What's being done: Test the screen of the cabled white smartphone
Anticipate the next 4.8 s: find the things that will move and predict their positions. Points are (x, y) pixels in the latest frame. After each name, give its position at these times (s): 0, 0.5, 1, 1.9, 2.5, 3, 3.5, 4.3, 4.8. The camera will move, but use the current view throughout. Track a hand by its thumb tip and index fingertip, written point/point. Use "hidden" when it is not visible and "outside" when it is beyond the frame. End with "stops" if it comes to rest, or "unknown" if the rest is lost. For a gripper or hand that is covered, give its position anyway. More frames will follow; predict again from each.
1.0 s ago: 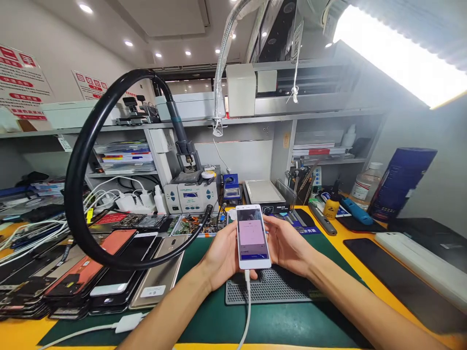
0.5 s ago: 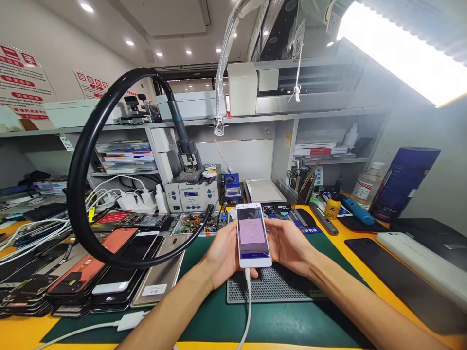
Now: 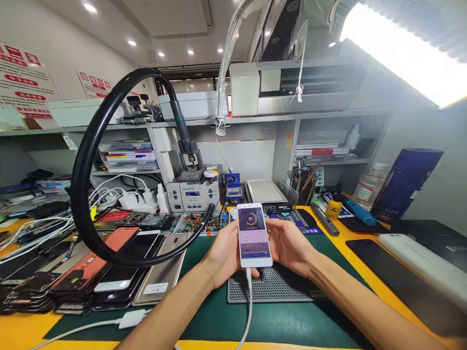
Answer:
right hand: (261, 220)/(253, 227) (261, 219)/(254, 228) (261, 218)/(249, 225) (261, 218)/(248, 224) (261, 218)/(247, 222) (262, 221)/(254, 229) (258, 248)/(252, 236) stops

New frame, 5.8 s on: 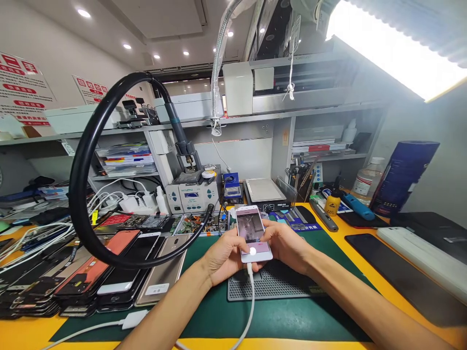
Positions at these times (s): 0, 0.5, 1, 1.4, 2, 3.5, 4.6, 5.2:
white smartphone with charging cable: (252, 232) (253, 233) (253, 233) (253, 233) (253, 233) (253, 234) (230, 212) (206, 225)
left hand: (251, 252)/(259, 231) (247, 249)/(258, 232) (243, 242)/(263, 232) (244, 240)/(261, 233) (244, 229)/(264, 231) (245, 229)/(263, 231) (228, 223)/(231, 211) (211, 238)/(211, 218)
right hand: (263, 242)/(247, 229) (262, 240)/(247, 228) (262, 238)/(247, 227) (259, 225)/(246, 225) (259, 221)/(247, 224) (258, 227)/(248, 226) (261, 230)/(251, 211) (260, 226)/(254, 211)

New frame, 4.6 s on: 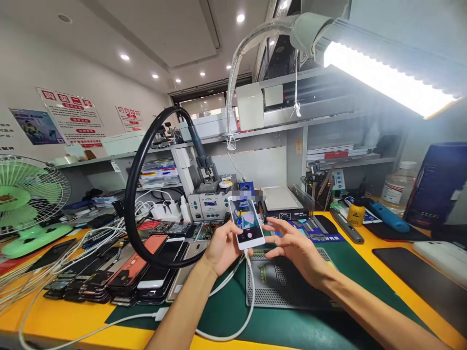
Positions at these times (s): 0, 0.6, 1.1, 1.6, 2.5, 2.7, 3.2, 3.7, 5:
white smartphone with charging cable: (246, 221) (224, 232) (223, 230) (224, 231) (266, 228) (271, 228) (264, 233) (265, 233) (267, 236)
left hand: (243, 231)/(246, 220) (229, 244)/(228, 226) (228, 249)/(227, 228) (226, 251)/(228, 231) (259, 234)/(275, 225) (261, 215)/(282, 222) (252, 216)/(278, 225) (257, 219)/(281, 229) (259, 223)/(279, 234)
right hand: (275, 238)/(266, 220) (274, 235)/(268, 221) (274, 238)/(267, 223) (273, 240)/(265, 224) (284, 244)/(267, 227) (287, 248)/(266, 225) (275, 252)/(259, 227) (277, 253)/(261, 227) (274, 226)/(261, 236)

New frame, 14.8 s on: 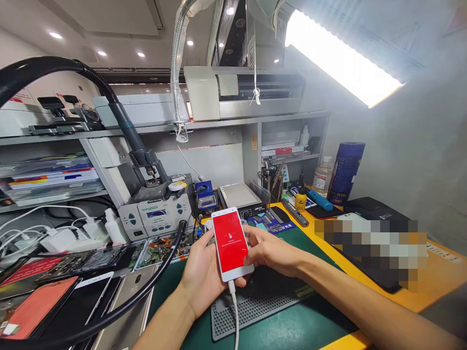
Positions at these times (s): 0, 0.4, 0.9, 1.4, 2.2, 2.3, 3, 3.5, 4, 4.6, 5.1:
right hand: (248, 266)/(231, 240) (229, 255)/(227, 240) (239, 245)/(228, 236) (222, 249)/(226, 236) (232, 240)/(229, 241) (226, 248)/(226, 244) (239, 229)/(227, 240) (232, 238)/(229, 241) (238, 241)/(228, 239) stops

